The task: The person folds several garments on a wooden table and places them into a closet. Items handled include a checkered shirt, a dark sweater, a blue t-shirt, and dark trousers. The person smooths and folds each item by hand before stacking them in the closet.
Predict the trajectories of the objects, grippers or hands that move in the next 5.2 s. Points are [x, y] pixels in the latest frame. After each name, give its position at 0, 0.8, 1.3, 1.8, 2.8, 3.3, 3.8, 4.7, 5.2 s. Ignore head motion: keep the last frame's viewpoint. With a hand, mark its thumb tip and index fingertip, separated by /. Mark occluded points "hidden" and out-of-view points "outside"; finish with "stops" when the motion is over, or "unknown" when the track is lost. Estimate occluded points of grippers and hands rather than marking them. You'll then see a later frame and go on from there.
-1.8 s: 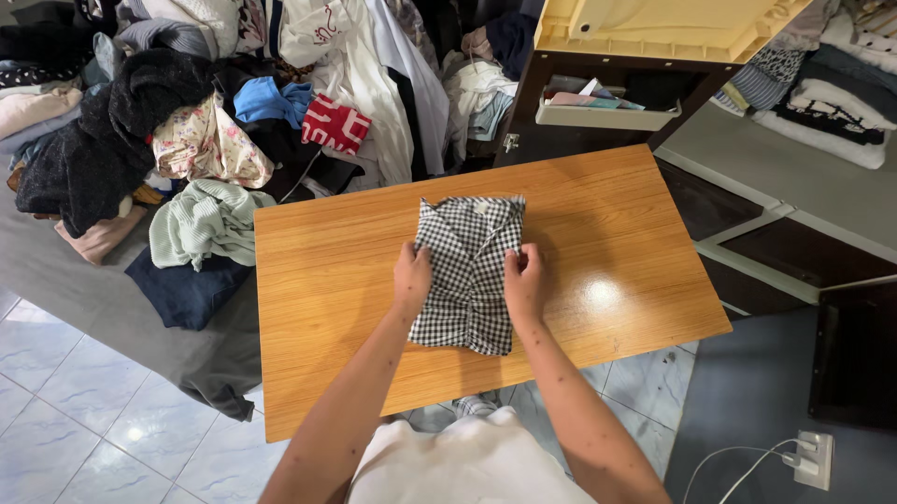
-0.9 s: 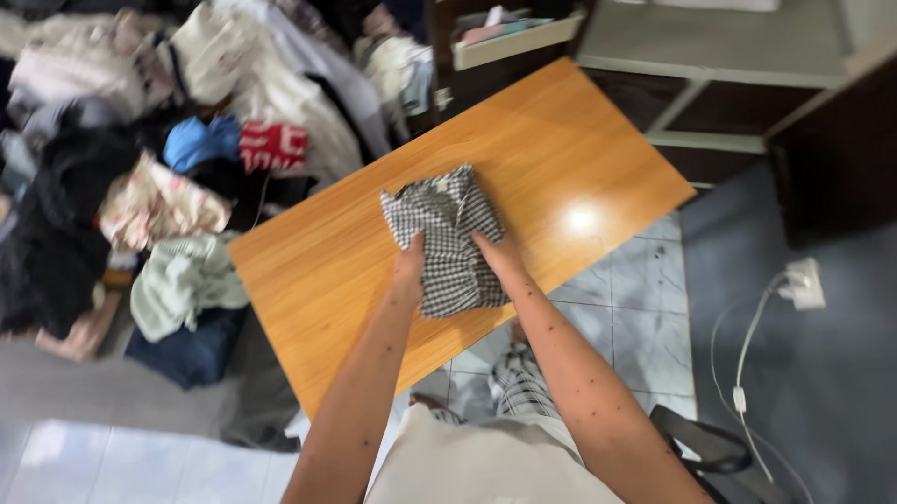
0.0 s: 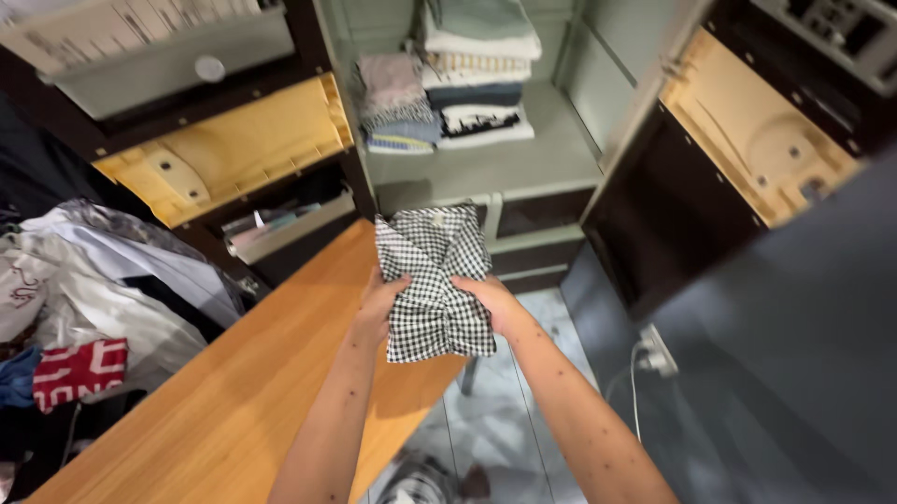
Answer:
black-and-white checkered shirt: [436, 283] [419, 179] [407, 43] [406, 1] [384, 26] stops
left hand: [408, 278]/[398, 262] [396, 187]/[377, 182] [391, 58]/[374, 42] [378, 30]/[369, 11] [391, 96]/[385, 93] [285, 334]/[274, 327] outside outside outside
right hand: [454, 279]/[448, 278] [433, 173]/[437, 178] [421, 65]/[426, 51] [420, 23]/[435, 6] [398, 77]/[387, 76] [287, 311]/[270, 315] outside outside outside

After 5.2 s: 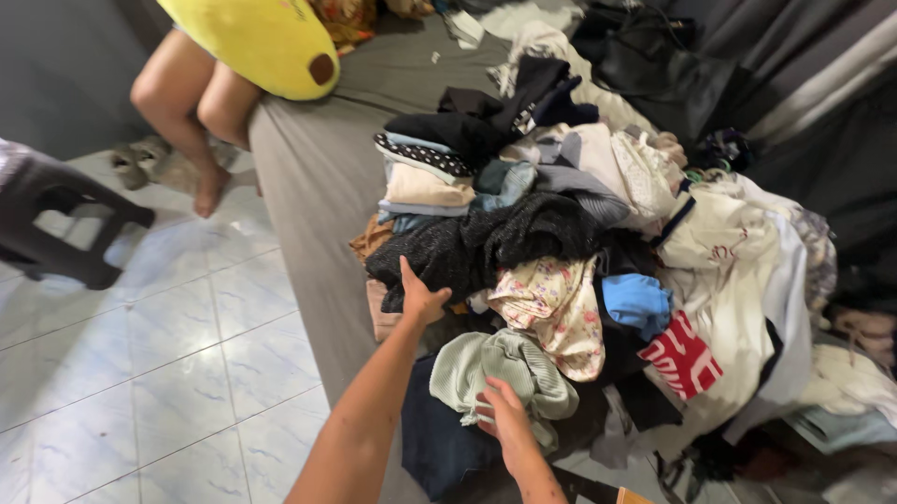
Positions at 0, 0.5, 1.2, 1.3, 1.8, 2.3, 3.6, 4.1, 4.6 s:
dark speckled sweater: [484, 245] [522, 327] outside outside outside outside outside outside outside
left hand: [448, 294]/[405, 263] [507, 469]/[501, 463] outside outside outside outside outside outside outside
right hand: [490, 391]/[485, 381] [546, 339]/[513, 329] outside outside outside outside outside outside outside

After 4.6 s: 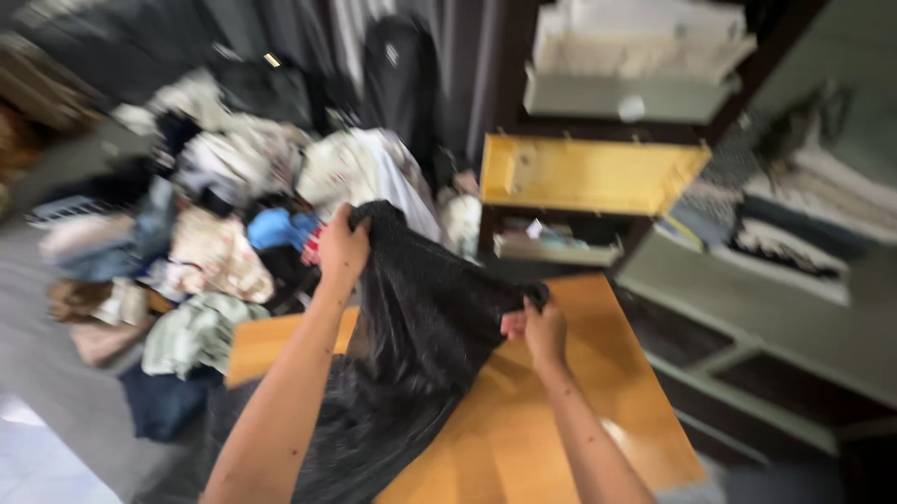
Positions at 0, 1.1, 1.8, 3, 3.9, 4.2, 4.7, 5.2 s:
dark speckled sweater: [392, 357] [485, 219] [446, 385] [407, 386] [411, 375] [419, 374] [406, 405] [434, 377]
left hand: [369, 222]/[359, 214] [278, 166]/[294, 135] [252, 458]/[230, 461] [307, 421]/[292, 394] [283, 469]/[258, 437] [393, 380]/[391, 353] [482, 363]/[471, 327] [535, 296]/[525, 272]
right hand: [521, 298]/[516, 301] outside [398, 389]/[390, 354] [485, 291]/[487, 287] [568, 396]/[591, 370] [571, 380]/[581, 364] [574, 305]/[577, 313] [596, 329]/[604, 316]

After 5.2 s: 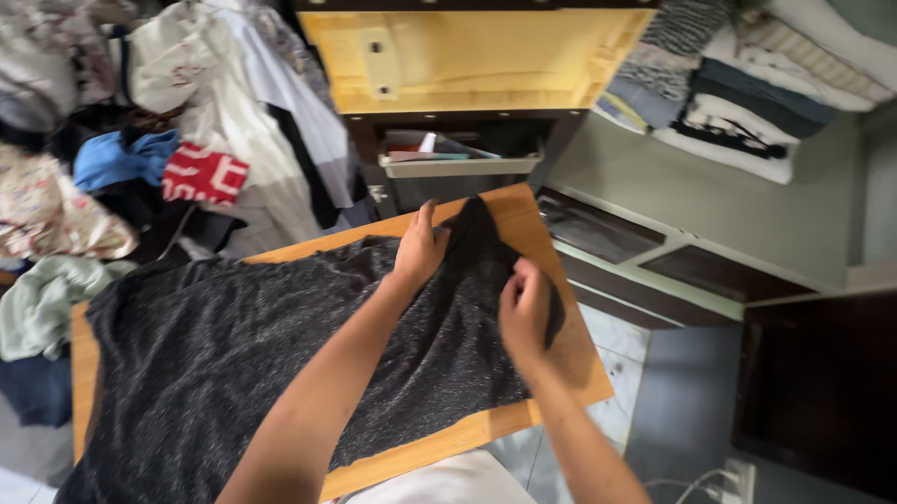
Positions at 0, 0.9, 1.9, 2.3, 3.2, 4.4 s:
dark speckled sweater: [322, 357] [316, 362] [324, 359] [398, 333] [339, 330] [331, 332]
left hand: [446, 235]/[433, 206] [440, 252]/[433, 209] [398, 123]/[382, 108] [498, 234]/[491, 185] [163, 405]/[136, 387] [188, 422]/[204, 423]
right hand: [510, 277]/[520, 260] [425, 411]/[425, 381] [492, 414]/[528, 409] [590, 369]/[605, 350] [351, 375]/[347, 358] [337, 502]/[338, 491]

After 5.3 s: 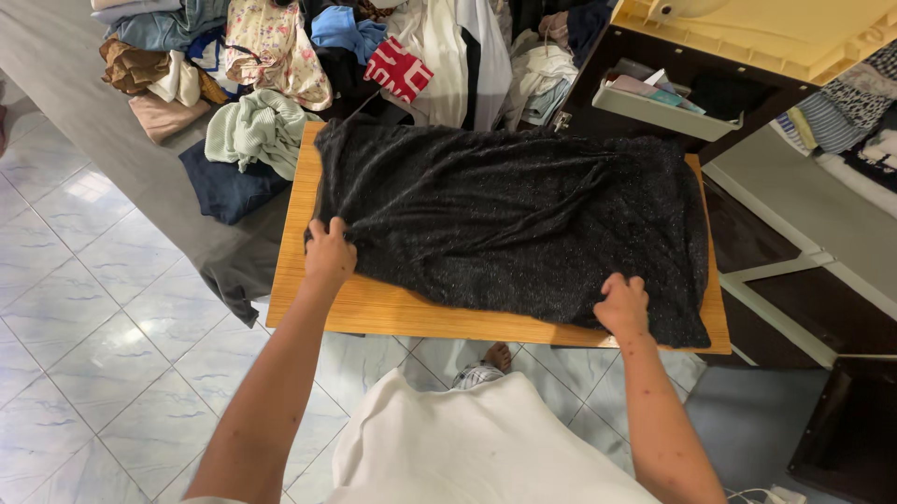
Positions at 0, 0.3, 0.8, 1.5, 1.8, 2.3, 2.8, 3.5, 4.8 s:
dark speckled sweater: [507, 224] [509, 221] [509, 237] [499, 222] [488, 218] [496, 245] [514, 248] [465, 254] [491, 269]
left hand: [351, 246]/[341, 221] [368, 254]/[355, 217] [379, 270]/[365, 258] [333, 227]/[333, 231] [304, 182]/[304, 189] [322, 274]/[299, 258] [394, 257]/[376, 230] [353, 167]/[323, 143] [467, 276]/[463, 241]
right hand: [604, 303]/[607, 285] [663, 319]/[721, 323] [695, 334]/[704, 340] [707, 251]/[709, 247] [693, 219]/[708, 215] [619, 281]/[637, 255] [532, 266]/[543, 233] [626, 197]/[618, 179] [549, 269]/[567, 240]

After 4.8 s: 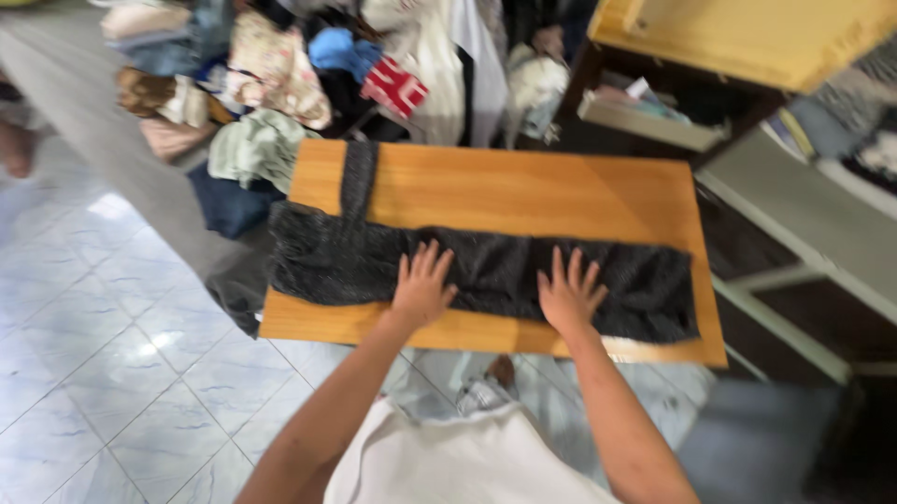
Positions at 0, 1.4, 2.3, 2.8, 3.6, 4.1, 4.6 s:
dark speckled sweater: [479, 274] [447, 269] [474, 266] [468, 260] [437, 249] [459, 253] [469, 253]
left hand: [455, 282]/[450, 248] [336, 218]/[348, 222] [476, 268]/[472, 229] [560, 297]/[565, 259] [493, 238]/[476, 207] [528, 270]/[528, 240] [477, 209]/[499, 220]
right hand: [539, 274]/[556, 246] [475, 132]/[463, 124] [636, 288]/[678, 294] [660, 274]/[667, 266] [554, 258]/[571, 227] [577, 262]/[580, 256] [514, 239]/[518, 222]

